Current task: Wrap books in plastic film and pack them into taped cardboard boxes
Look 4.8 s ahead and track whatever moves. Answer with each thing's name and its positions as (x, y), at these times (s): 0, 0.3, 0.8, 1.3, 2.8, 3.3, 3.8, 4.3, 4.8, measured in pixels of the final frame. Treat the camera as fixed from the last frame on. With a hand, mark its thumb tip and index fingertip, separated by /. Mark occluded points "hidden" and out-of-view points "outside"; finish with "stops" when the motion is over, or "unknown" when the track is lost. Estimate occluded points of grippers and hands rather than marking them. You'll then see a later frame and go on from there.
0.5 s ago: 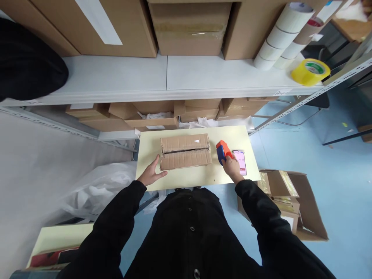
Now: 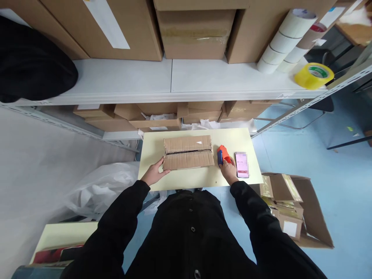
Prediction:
small cardboard box with white label: (188, 153) (188, 153) (189, 153) (186, 155) (178, 162) (180, 159) (189, 160) stops
blue and orange tape dispenser: (224, 156) (222, 156) (217, 151) (217, 151) (215, 154) (225, 155) (237, 159) (239, 157) (237, 167)
left hand: (170, 171)/(165, 157) (170, 171)/(166, 157) (169, 174)/(165, 156) (165, 165)/(165, 156) (155, 152)/(153, 150) (181, 147)/(179, 141) (226, 147)/(218, 152) (224, 154)/(219, 153) (209, 152)/(205, 150)
right hand: (220, 165)/(223, 164) (220, 167)/(223, 164) (213, 170)/(217, 150) unknown

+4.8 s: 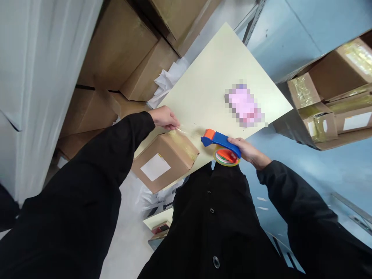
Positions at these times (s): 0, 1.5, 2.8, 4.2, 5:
small cardboard box with white label: (164, 160) hidden (155, 170) (159, 174) (158, 172)
blue and orange tape dispenser: (223, 146) (215, 162) hidden (184, 156) (222, 169)
right hand: (225, 139)/(225, 149) (214, 149)/(216, 157) unknown

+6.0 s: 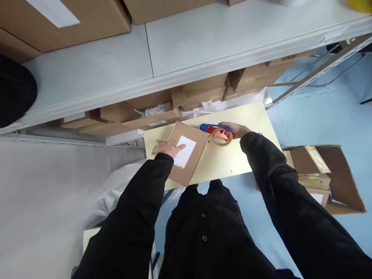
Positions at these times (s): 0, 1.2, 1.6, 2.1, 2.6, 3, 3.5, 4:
small cardboard box with white label: (185, 153) (184, 154) (190, 160) (192, 161) (191, 159) (185, 155) (182, 159) (181, 160)
blue and orange tape dispenser: (218, 133) (228, 153) (208, 140) (214, 140) (250, 157) (244, 160) (226, 146) hidden
left hand: (185, 145)/(169, 138) (191, 144)/(186, 124) (184, 146)/(172, 131) (196, 151)/(201, 137) (194, 148)/(198, 135) (186, 144)/(186, 130) (181, 147)/(178, 134) (181, 147)/(178, 134)
right hand: (218, 124)/(219, 130) (231, 145)/(230, 150) (208, 130)/(209, 135) (213, 131)/(214, 136) (249, 148)/(250, 153) (243, 150)/(244, 156) (218, 136)/(221, 138) unknown

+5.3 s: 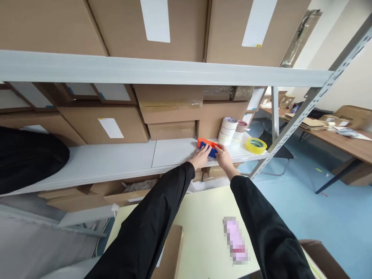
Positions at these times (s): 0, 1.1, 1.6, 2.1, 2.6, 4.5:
small cardboard box with white label: (170, 253) (143, 254) (153, 253) (171, 265) (181, 258) outside
left hand: (206, 158)/(211, 147) (120, 253)/(129, 252) (125, 263)/(135, 240) (152, 253)/(152, 254) (152, 264)/(154, 253) outside
right hand: (217, 154)/(212, 145) outside/(171, 248) (192, 249)/(185, 249) (196, 252)/(197, 238) (203, 259)/(202, 240) outside

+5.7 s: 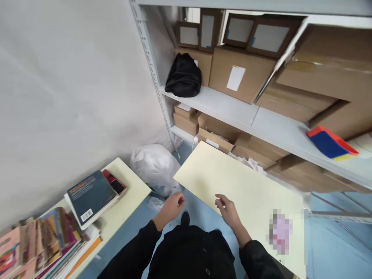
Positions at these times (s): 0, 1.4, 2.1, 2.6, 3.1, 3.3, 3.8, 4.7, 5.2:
small pink book: (9, 252) (9, 252) (17, 252) (26, 247) (69, 230) (88, 223) (148, 197) (218, 184) (223, 182)
left hand: (184, 202)/(185, 205) outside outside outside (29, 266)/(50, 258) (53, 253)/(70, 247) (128, 213)/(134, 210) (208, 183)/(205, 183) (211, 177)/(212, 178)
right hand: (217, 201)/(215, 198) (45, 263)/(37, 254) (5, 266)/(19, 259) (8, 265)/(30, 251) (58, 225)/(71, 216) (83, 203)/(92, 201) (156, 184)/(159, 184) (236, 176)/(232, 178) (234, 179)/(235, 171)

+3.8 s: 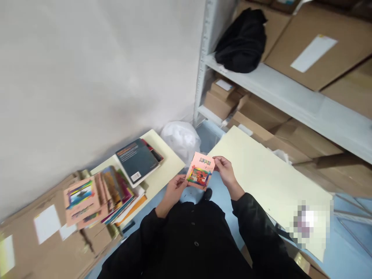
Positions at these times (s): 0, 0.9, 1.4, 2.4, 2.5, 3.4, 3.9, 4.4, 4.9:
small pink book: (201, 170) (264, 170) (272, 170) (277, 174) (278, 175) (284, 178) (275, 170) (262, 162) (240, 142)
left hand: (190, 182)/(189, 179) (259, 168)/(252, 168) (265, 163)/(260, 164) (268, 171)/(263, 172) (269, 171)/(263, 173) (275, 178)/(271, 179) (266, 159)/(265, 170) (255, 160)/(249, 162) (236, 139)/(233, 143)
right hand: (215, 160)/(213, 161) (290, 167)/(281, 168) (287, 169)/(287, 161) (303, 171)/(298, 170) (304, 173)/(299, 171) (302, 171)/(293, 165) (297, 167)/(291, 169) (285, 158)/(278, 158) (251, 138)/(250, 139)

